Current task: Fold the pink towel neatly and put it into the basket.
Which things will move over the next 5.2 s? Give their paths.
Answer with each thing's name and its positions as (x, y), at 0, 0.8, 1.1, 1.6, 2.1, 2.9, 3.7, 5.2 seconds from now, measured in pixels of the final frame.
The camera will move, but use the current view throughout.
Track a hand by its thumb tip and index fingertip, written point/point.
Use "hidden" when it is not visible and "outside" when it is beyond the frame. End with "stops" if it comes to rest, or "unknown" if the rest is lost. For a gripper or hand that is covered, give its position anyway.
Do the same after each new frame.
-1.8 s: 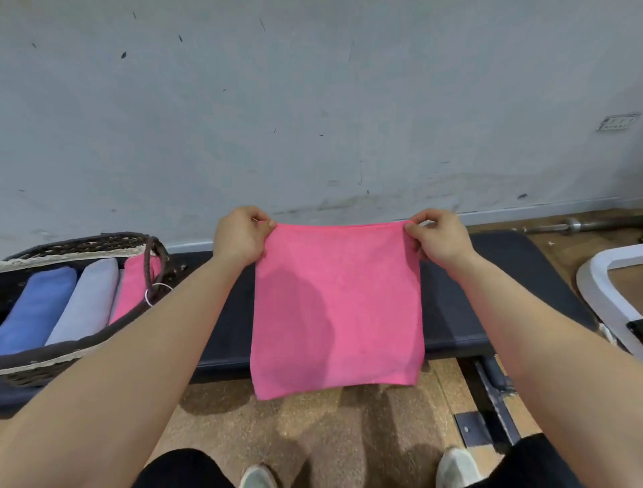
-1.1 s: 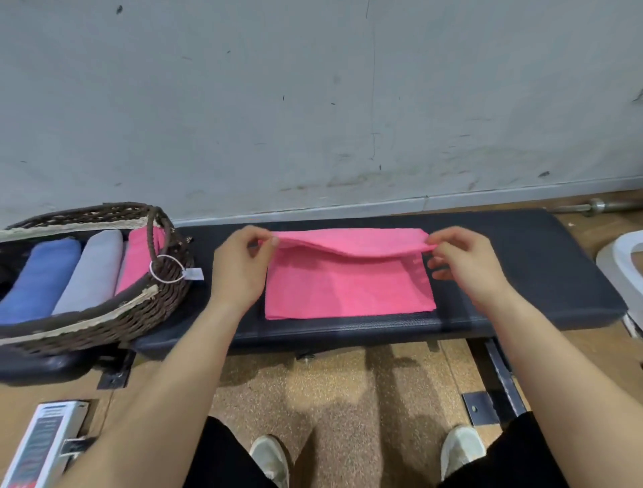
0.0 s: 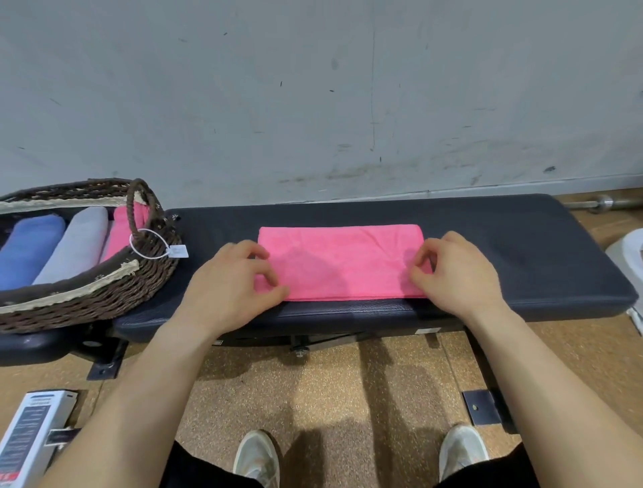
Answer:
pink towel: (341, 262) (342, 264) (334, 262) (329, 261) (309, 258) (349, 262) (354, 268) (331, 253)
left hand: (286, 285)/(276, 287) (286, 244)/(282, 222) (267, 249)/(245, 236) (271, 234)/(260, 233) (284, 200)/(275, 198) (382, 252)/(379, 243) (353, 254)/(353, 225) (319, 228)/(313, 220)
right hand: (414, 267)/(417, 269) (380, 255)/(396, 225) (349, 279)/(342, 247) (332, 291)/(332, 261) (312, 272)/(314, 250) (382, 286)/(393, 275) (360, 271)/(369, 234) (328, 287)/(328, 252)

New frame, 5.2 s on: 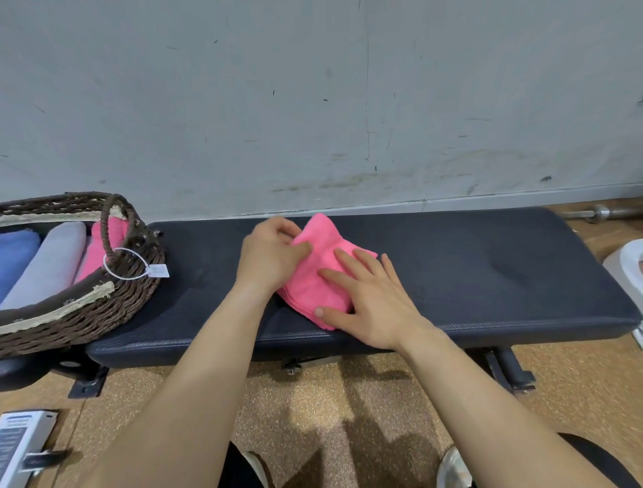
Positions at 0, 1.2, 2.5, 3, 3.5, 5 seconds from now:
pink towel: (321, 272) (347, 267) (337, 281) (313, 305) (39, 244) (19, 272)
left hand: (309, 245)/(303, 237) (349, 283)/(352, 266) (333, 272)/(310, 265) (307, 322)/(280, 295) outside outside
right hand: (317, 310)/(319, 270) (385, 260)/(374, 251) (343, 267)/(332, 239) (336, 314)/(342, 282) (34, 211)/(44, 181) outside/(12, 250)

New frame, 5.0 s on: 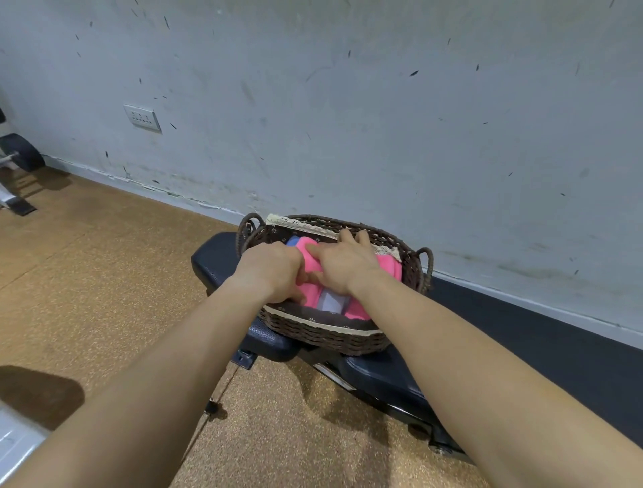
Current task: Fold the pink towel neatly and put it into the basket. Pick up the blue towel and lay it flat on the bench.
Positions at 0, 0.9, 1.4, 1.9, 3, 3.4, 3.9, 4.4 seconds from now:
pink towel: (309, 272) (297, 253) stops
left hand: (307, 300)/(301, 281) (410, 305)/(392, 264) (560, 319)/(535, 277) outside unknown
right hand: (300, 275)/(312, 253) (502, 291)/(492, 243) (616, 310)/(615, 280) outside unknown

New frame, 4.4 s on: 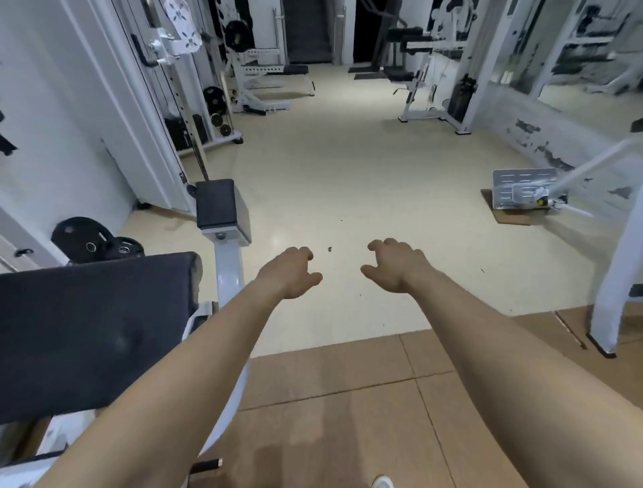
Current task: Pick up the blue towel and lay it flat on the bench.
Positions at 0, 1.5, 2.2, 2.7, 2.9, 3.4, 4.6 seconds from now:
blue towel: outside outside outside outside outside outside (156, 172)
left hand: (317, 273)/(308, 254) (159, 139)/(142, 142) outside outside outside outside (145, 127)/(135, 120)
right hand: (365, 265)/(372, 244) (166, 122)/(160, 123) outside outside outside outside (142, 137)/(135, 135)

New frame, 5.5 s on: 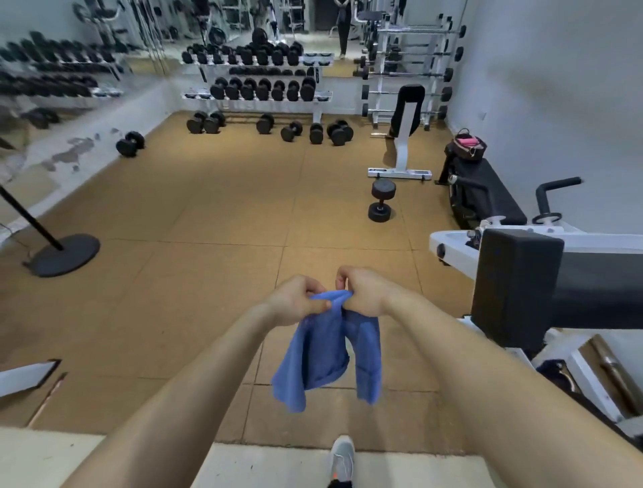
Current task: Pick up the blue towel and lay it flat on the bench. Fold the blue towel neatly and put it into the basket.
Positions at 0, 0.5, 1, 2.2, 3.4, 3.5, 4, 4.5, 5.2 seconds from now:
blue towel: (328, 342) (334, 231) (345, 172) (452, 127) (488, 137) (485, 137) (485, 171) (480, 198) (485, 192)
left hand: (331, 305)/(323, 308) (304, 213)/(303, 208) (323, 143)/(318, 145) (444, 103)/(440, 99) (487, 116)/(487, 120) (486, 117)/(484, 120) (496, 152)/(494, 154) (499, 174)/(499, 174) (482, 167)/(482, 167)
right hand: (343, 300)/(341, 292) (349, 190)/(347, 194) (366, 146)/(375, 141) (472, 108)/(476, 111) (499, 130)/(500, 131) (497, 130)/(497, 130) (507, 165)/(507, 166) (510, 193)/(512, 195) (479, 170)/(485, 174)

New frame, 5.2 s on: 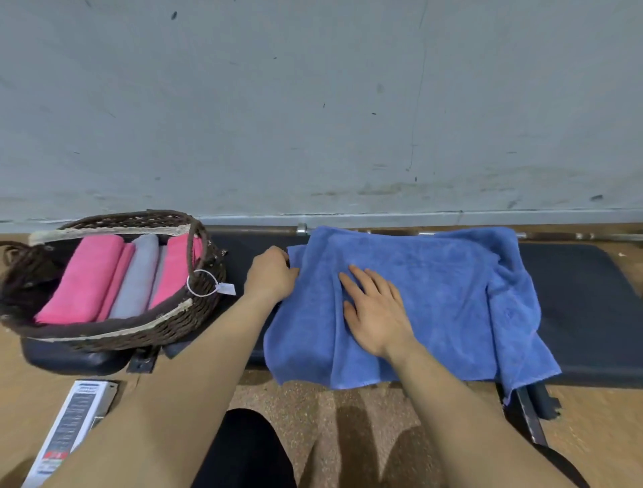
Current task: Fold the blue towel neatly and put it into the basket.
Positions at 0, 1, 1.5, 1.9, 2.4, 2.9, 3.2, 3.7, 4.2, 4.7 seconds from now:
blue towel: (412, 302) (389, 306) (375, 306) (373, 304) (380, 306) (383, 302) (385, 305) (390, 288) (396, 283) (418, 310)
left hand: (294, 270)/(288, 269) (310, 300)/(285, 269) (497, 298)/(486, 266) (514, 309)/(497, 266) (511, 311)/(498, 269) (526, 340)/(506, 277) (531, 342)/(506, 280) (554, 267)/(555, 245) (559, 258)/(563, 233) (363, 292)/(346, 261)
right hand: (347, 301)/(343, 276) (408, 312)/(410, 283) (536, 306)/(544, 298) (565, 283)/(568, 273) (581, 273)/(581, 285) (579, 309)/(597, 312) (591, 335)/(604, 316) (553, 313)/(569, 286) (546, 315)/(564, 283) (455, 306)/(467, 271)

